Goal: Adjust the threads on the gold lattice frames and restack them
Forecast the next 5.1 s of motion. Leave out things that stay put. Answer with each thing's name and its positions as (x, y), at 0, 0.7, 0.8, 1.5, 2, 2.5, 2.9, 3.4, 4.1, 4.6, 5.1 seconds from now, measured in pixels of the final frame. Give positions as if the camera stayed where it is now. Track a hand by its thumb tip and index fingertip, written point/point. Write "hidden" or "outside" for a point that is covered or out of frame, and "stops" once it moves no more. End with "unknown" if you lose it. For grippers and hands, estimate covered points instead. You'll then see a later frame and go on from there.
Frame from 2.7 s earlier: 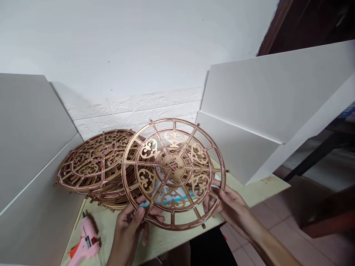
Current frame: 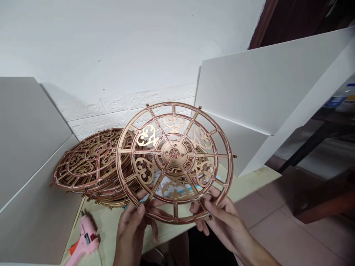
gold lattice frame with rim tabs and red threads: (175, 156) (182, 155) (175, 160) (164, 166) (161, 167) (155, 167) (159, 167) (161, 167) (170, 176) (175, 177) (187, 175)
left hand: (142, 204)/(144, 189) (149, 199)/(149, 189) (151, 201)/(155, 201) (157, 214)/(161, 206) (154, 216)/(162, 216) (145, 208)/(149, 210) (145, 210)/(151, 215) (147, 208)/(150, 203) (150, 214)/(157, 227) (158, 217)/(163, 208) (170, 226)/(166, 208)
right hand: (204, 199)/(191, 183) (208, 202)/(200, 201) (207, 209)/(197, 207) (170, 193)/(166, 187) (163, 190)/(159, 193) (208, 184)/(203, 197) (229, 174)/(242, 169) (218, 177)/(217, 173) (227, 180)/(214, 183) (222, 178)/(214, 185) (237, 179)/(227, 184)

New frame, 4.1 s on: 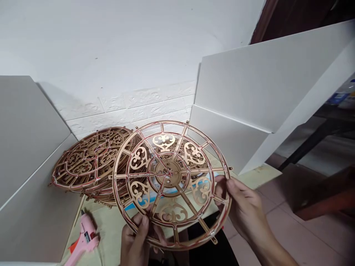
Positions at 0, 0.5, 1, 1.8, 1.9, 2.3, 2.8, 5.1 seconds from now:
gold lattice frame with rim tabs and red threads: (169, 176) (174, 176) (186, 174) (196, 176) (194, 178) (190, 180) (197, 169) (183, 169)
left hand: (147, 214)/(156, 226) (156, 217)/(161, 207) (168, 225)/(165, 208) (131, 188)/(135, 188) (136, 184)/(139, 182) (133, 185)/(137, 188) (96, 202)/(107, 216) (121, 210)/(118, 196)
right hand: (226, 180)/(213, 182) (221, 177)/(213, 184) (236, 178)/(226, 183) (249, 181)/(240, 185) (249, 182)/(239, 187) (248, 184)/(236, 188) (254, 179)/(241, 182) (247, 175)/(230, 179)

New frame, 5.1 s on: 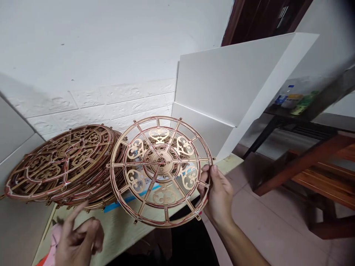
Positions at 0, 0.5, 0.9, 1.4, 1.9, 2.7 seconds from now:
gold lattice frame with rim tabs and red threads: (161, 165) (153, 178) (155, 179) (156, 182) (156, 188) (157, 195)
left hand: (96, 215)/(95, 200) (117, 215)/(122, 214) (118, 221)/(124, 219) (109, 223)/(114, 207) (109, 220)/(108, 203) (109, 218)/(107, 203)
right hand: (214, 165)/(203, 170) (207, 172)/(195, 177) (205, 175)/(195, 177) (201, 182)/(193, 183) (203, 187)/(196, 193) (204, 174)/(199, 179)

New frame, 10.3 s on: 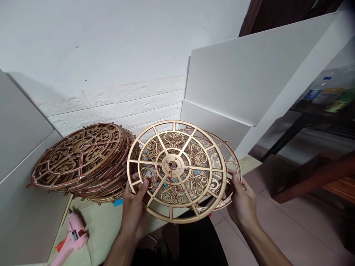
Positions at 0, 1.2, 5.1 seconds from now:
gold lattice frame with rim tabs and red threads: (199, 166) (188, 181) hidden
gold lattice frame with smooth rim: (174, 166) (178, 181) (189, 197)
left hand: (149, 178)/(141, 175) (151, 181)/(137, 170) (160, 208)/(146, 197)
right hand: (233, 174)/(225, 171) (233, 179)/(222, 182) unknown

